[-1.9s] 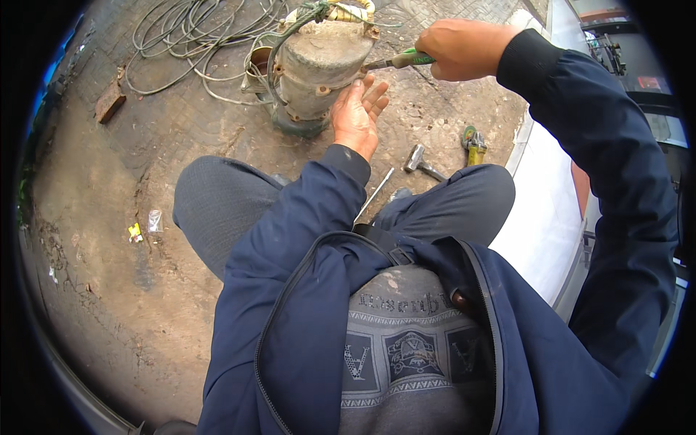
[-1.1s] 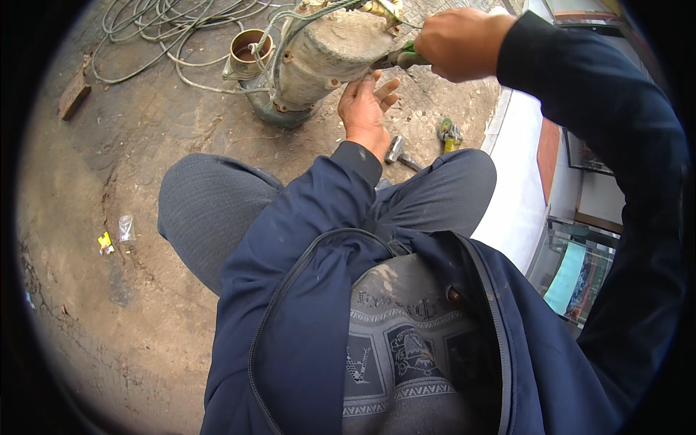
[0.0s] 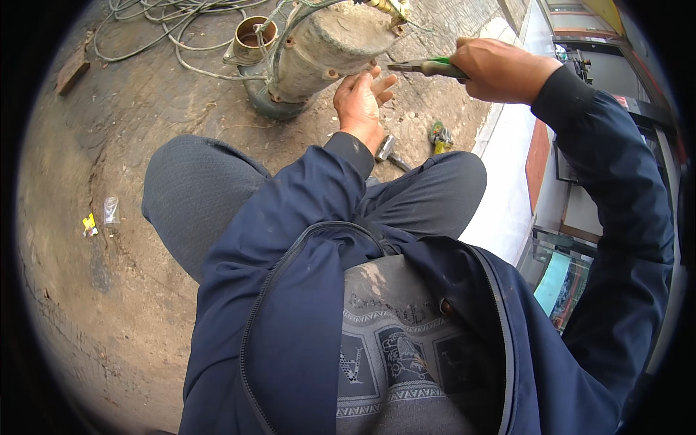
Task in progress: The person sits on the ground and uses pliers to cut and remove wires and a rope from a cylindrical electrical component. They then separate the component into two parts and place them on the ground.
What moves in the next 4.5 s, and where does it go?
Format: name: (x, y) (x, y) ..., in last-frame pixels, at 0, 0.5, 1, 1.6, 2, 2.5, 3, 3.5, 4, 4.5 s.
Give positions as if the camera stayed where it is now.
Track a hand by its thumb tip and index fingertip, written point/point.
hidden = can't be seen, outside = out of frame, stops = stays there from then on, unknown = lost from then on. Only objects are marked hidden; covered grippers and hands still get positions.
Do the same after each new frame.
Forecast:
green-handled pliers: (430, 67) (412, 58) (409, 56) (404, 54) (404, 57) (401, 58) (398, 59) (402, 64) (404, 65) (466, 76)
left hand: (366, 73)/(370, 71) (368, 73)/(371, 72) (369, 72)/(373, 70) (367, 74)/(371, 71) (367, 74)/(371, 72) (361, 73)/(368, 71) (361, 76)/(370, 73) (360, 78)/(368, 75) (358, 80)/(364, 76) (364, 91)/(367, 87)
right hand: (469, 72)/(470, 72) (449, 63)/(457, 61) (445, 59)/(453, 56) (437, 63)/(454, 66) (435, 58)/(446, 51) (431, 66)/(432, 61) (436, 66)/(440, 70) (439, 73)/(442, 64) (445, 79)/(452, 80) (486, 97)/(493, 89)

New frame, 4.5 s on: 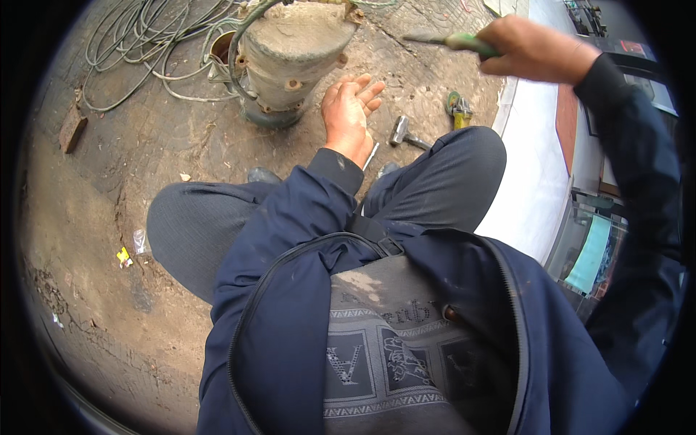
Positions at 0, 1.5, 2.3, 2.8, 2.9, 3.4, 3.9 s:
green-handled pliers: (457, 42) (348, 106) stops
left hand: (349, 82)/(353, 76) (357, 89)/(362, 103) (364, 93)/(364, 106) (363, 88)/(370, 97) (362, 89)/(370, 97) (358, 90)/(367, 101) (366, 91)/(367, 106)
right hand: (485, 64)/(492, 52) (365, 133)/(356, 158) (369, 125)/(368, 153) (370, 135)/(364, 155) (372, 136)/(366, 160) (364, 137)/(361, 162) (359, 134)/(360, 156)

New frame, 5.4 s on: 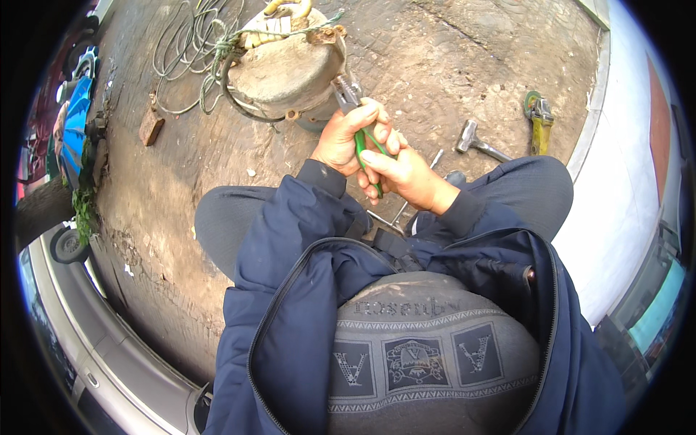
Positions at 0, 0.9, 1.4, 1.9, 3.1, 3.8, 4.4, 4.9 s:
green-handled pliers: (359, 120) (421, 118) (427, 165) (401, 201) (403, 188) stops
left hand: (370, 104)/(381, 118) (395, 102)/(377, 80) (380, 121)/(374, 131) (433, 122)/(425, 126) (400, 150)/(388, 141) (409, 149)/(397, 137) (451, 144)/(443, 119) (303, 28)/outside
right hand: (366, 155)/(375, 176) (424, 147)/(434, 133) (443, 183)/(449, 173) (426, 217)/(419, 205) (429, 198)/(428, 194) stops

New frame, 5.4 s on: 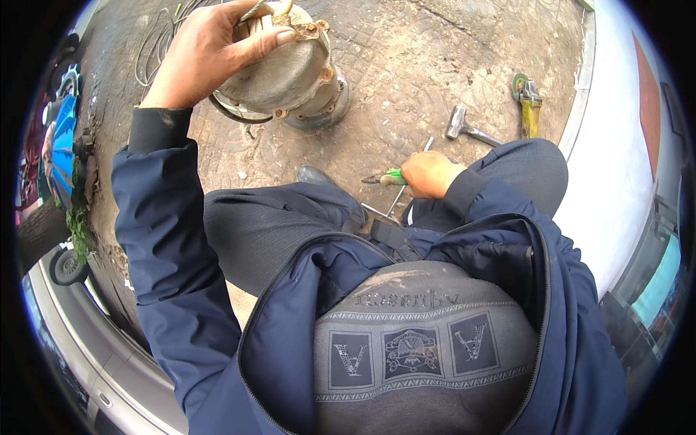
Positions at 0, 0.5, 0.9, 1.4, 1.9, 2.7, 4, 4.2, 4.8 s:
green-handled pliers: (389, 177) (381, 181) (379, 179) (380, 179) (387, 182) (381, 184) (391, 177) (391, 170) (408, 155)
cylindrical metal submersible pump: (285, 67) (284, 71) (285, 74) (280, 70) (272, 70) (278, 58) (316, 57) stops
left hand: (289, 38)/(276, 14) (275, 43)/(264, 19) (273, 40)/(261, 14) (267, 40)/(249, 11) (250, 45)/(246, 12) (265, 16)/outside (312, 27)/(294, 5) (287, 16)/outside (226, 3)/(244, 8)
right hand: (416, 184)/(417, 181) (407, 186)/(407, 182) (403, 185)/(406, 181) (402, 185)/(405, 182) (407, 188)/(408, 186) (406, 190)/(405, 186) (412, 186)/(411, 181) (412, 180)/(413, 173) (418, 171)/(430, 163)

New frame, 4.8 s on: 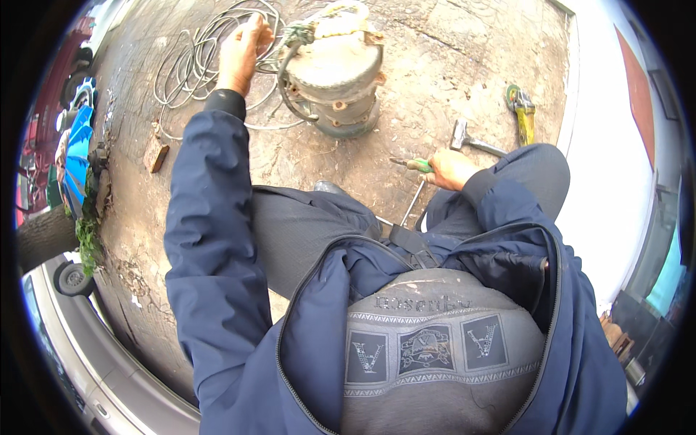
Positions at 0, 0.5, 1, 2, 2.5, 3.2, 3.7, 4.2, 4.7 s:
green-handled pliers: (418, 165) (416, 174) (424, 179) (423, 180) (415, 175) (426, 137) (417, 140) (401, 150) (387, 147)
cylindrical metal submersible pump: (335, 72) (350, 73) (367, 74) (355, 76) (347, 79) stops
left hand: (258, 22)/(271, 29) (279, 65)/(269, 61) (291, 47)/(299, 58) (300, 74)/(301, 78) (255, 84)/(239, 80) (173, 62)/(165, 48) (404, 137)/(390, 121) (415, 129)/(420, 137) (405, 125)/(406, 129)
right hand: (428, 179)/(438, 172) (429, 186)/(436, 178) (435, 194)/(439, 184) (432, 195)/(440, 185) (424, 191)/(435, 181) (434, 151)/(432, 157) (419, 176)/(416, 176) (421, 193)/(393, 178) (402, 162)/(388, 183)

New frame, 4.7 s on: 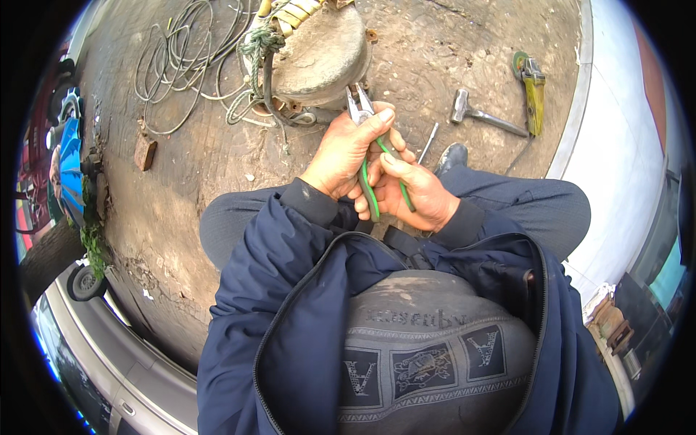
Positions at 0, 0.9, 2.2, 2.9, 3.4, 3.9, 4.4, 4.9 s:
green-handled pliers: (371, 137) (381, 140) (373, 142) (426, 136) (374, 142) (369, 136) (392, 141) (374, 140)
left hand: (389, 112)/(394, 112) (397, 117)/(408, 121) (392, 114)/(400, 123) (429, 99)/(437, 116) (396, 120)/(398, 131) (393, 116)/(392, 127) (408, 121)/(416, 125) (396, 115)/(400, 128)
right hand: (387, 155)/(373, 179) (403, 177)/(379, 181) (395, 165)/(371, 179) (437, 145)/(431, 152) (391, 171)/(371, 181) (378, 150)/(380, 185) (413, 178)/(392, 169) (394, 167)/(375, 177)

